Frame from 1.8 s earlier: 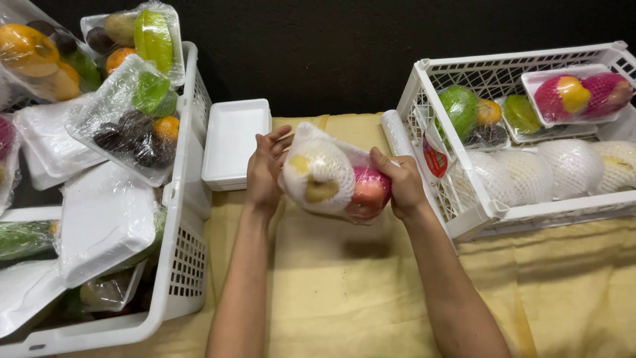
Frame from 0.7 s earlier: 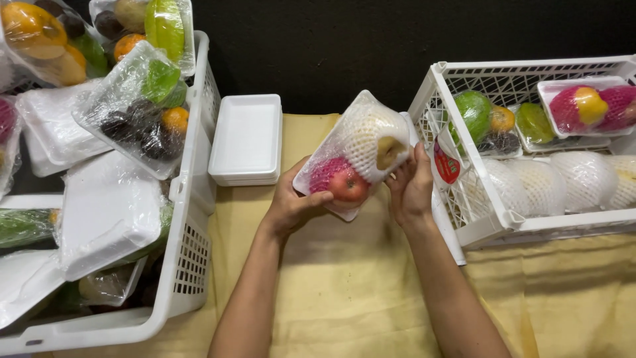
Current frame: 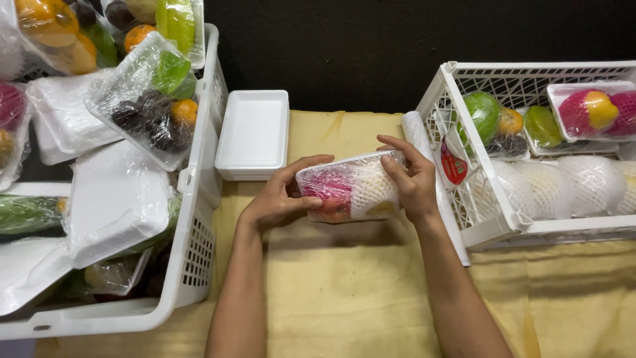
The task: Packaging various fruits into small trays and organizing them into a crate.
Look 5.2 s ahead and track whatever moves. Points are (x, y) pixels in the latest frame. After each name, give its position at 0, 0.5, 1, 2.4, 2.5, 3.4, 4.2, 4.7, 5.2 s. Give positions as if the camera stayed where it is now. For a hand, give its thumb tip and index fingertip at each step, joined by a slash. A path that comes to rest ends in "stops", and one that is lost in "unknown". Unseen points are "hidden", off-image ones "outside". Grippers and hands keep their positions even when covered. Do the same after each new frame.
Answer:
wrapped tray with netted pear and red apple: (351, 188) (354, 187) (354, 192) (360, 201) (359, 203) (358, 198) (358, 201) stops
left hand: (323, 203)/(329, 155) (330, 168)/(329, 166) (325, 155)/(322, 164) (331, 175)/(340, 170) (329, 176)/(340, 170) (339, 175)/(350, 170) (341, 178)/(353, 174) (343, 182)/(353, 178) (334, 168)/(330, 174)
right hand: (383, 158)/(383, 136) (386, 152)/(379, 140) (363, 180)/(364, 165) (374, 171)/(372, 157) (381, 166)/(374, 155) (391, 143)/(376, 150) (379, 173)/(381, 166) (382, 165)/(384, 166) (383, 166)/(386, 165)

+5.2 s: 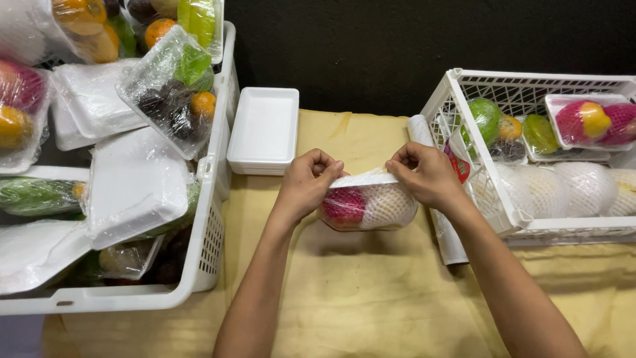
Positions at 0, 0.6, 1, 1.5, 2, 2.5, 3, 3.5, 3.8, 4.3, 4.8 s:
wrapped tray with netted pear and red apple: (368, 202) (366, 201) (366, 202) (367, 203) (369, 201) (364, 199) (363, 196) (362, 195) (361, 190) (398, 153) (493, 119)
left hand: (345, 165)/(340, 171) (348, 160)/(343, 171) (347, 167)/(341, 174) (347, 177)/(347, 180) (380, 189)/(378, 186) (380, 173)/(363, 185) (342, 166)/(339, 172) (344, 203)/(334, 167) (346, 182)/(331, 171) (347, 135)/(358, 141) (397, 165)/(405, 143)
right hand: (391, 166)/(393, 165) (386, 157)/(390, 157) (387, 161)/(388, 157) (398, 170)/(382, 153) (397, 167)/(381, 148) (400, 148)/(388, 139) (403, 143)/(389, 140) (400, 131)/(388, 138) (404, 118)/(383, 137) (420, 177)/(452, 102) (534, 115)/(554, 72)

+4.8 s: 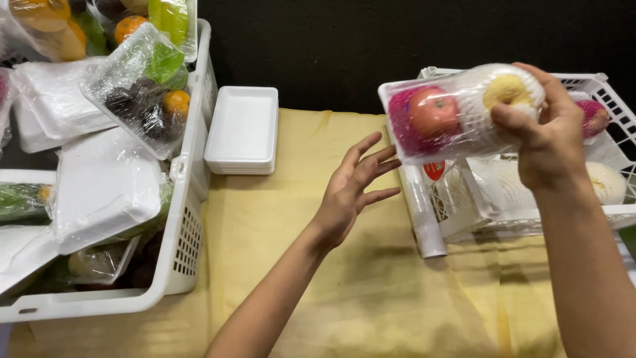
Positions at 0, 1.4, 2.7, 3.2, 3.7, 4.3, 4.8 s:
wrapped tray with netted pear and red apple: (463, 113) (491, 104) (492, 115) (509, 113) (484, 119) (481, 105) (477, 116)
left hand: (371, 160)/(380, 139) (351, 194)/(359, 193) (350, 195)/(358, 193) (340, 189)/(350, 188) (352, 211)/(353, 202) stops
right hand: (499, 109)/(517, 68) (517, 93)/(528, 85) (499, 90)/(517, 103) (519, 102)/(524, 65) (514, 117)/(468, 75) (494, 108)/(502, 54) (504, 140)/(482, 80)

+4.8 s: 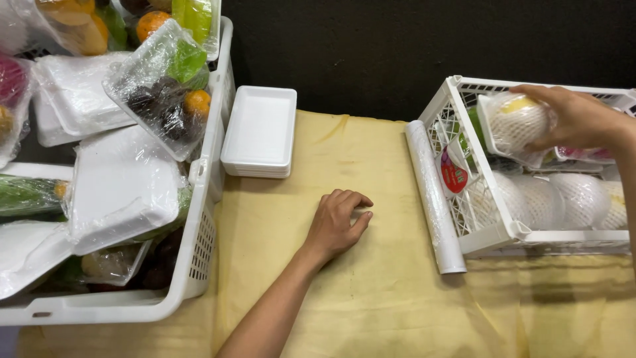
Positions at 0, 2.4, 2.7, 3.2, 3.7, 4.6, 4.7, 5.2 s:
wrapped tray with netted pear and red apple: (517, 127) hidden hidden outside stops
wrapped tray with green starfruit, dark fruits and small orange: (160, 88) (160, 88) (160, 88) (160, 88) (160, 88) (160, 88) (160, 88) (142, 75)
left hand: (367, 215)/(367, 208) (367, 214)/(368, 205) (367, 211)/(368, 201) (367, 233)/(369, 221) outside/(368, 315) (158, 55)/(88, 4) (167, 77)/(115, 36) (132, 69)/(101, 49)

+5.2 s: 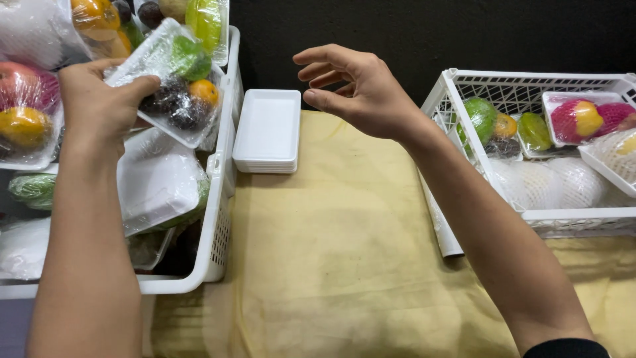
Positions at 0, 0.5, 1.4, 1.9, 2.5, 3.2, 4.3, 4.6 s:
wrapped tray with green starfruit, dark fruits and small orange: (167, 83) (222, 65) (370, 156) (362, 173) (362, 182) (361, 183) (363, 187) (364, 190)
left hand: (158, 78)/(131, 62) (196, 59)/(175, 38) (350, 133)/(349, 118) (343, 141)/(347, 136) (346, 150)/(345, 146) (355, 153)/(353, 149) (349, 152)/(349, 153) (352, 157)/(350, 158)
right hand: (305, 98)/(297, 63) (357, 52)/(350, 31) (418, 116)/(414, 104) (399, 133)/(394, 129) (381, 150)/(382, 143) (390, 137)/(390, 138) (391, 144)/(393, 139) (390, 150)/(389, 144)

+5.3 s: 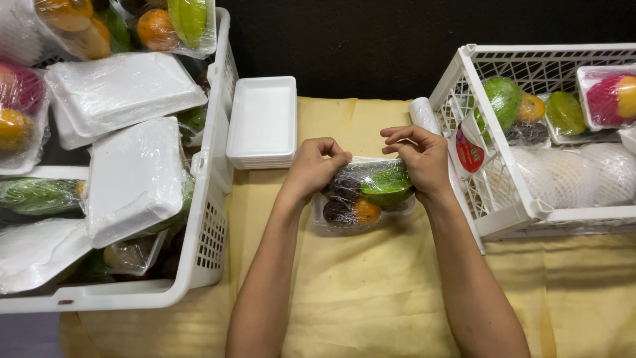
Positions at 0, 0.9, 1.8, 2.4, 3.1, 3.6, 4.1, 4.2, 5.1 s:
wrapped tray with green starfruit, dark fruits and small orange: (364, 194) (363, 193) (364, 183) stops
left hand: (349, 157)/(347, 161) (346, 156)/(342, 160) (352, 146)/(347, 150) (353, 156)/(348, 159) (352, 161)/(356, 154) (349, 160)/(361, 151) (349, 152)/(348, 152) (354, 152)/(351, 151) (359, 163)/(367, 151)
right hand: (401, 152)/(386, 140) (396, 138)/(385, 134) (388, 131)/(392, 143) (389, 145)/(391, 156) (401, 154)/(387, 137) (405, 157)/(386, 157) (407, 155)/(390, 158) stops

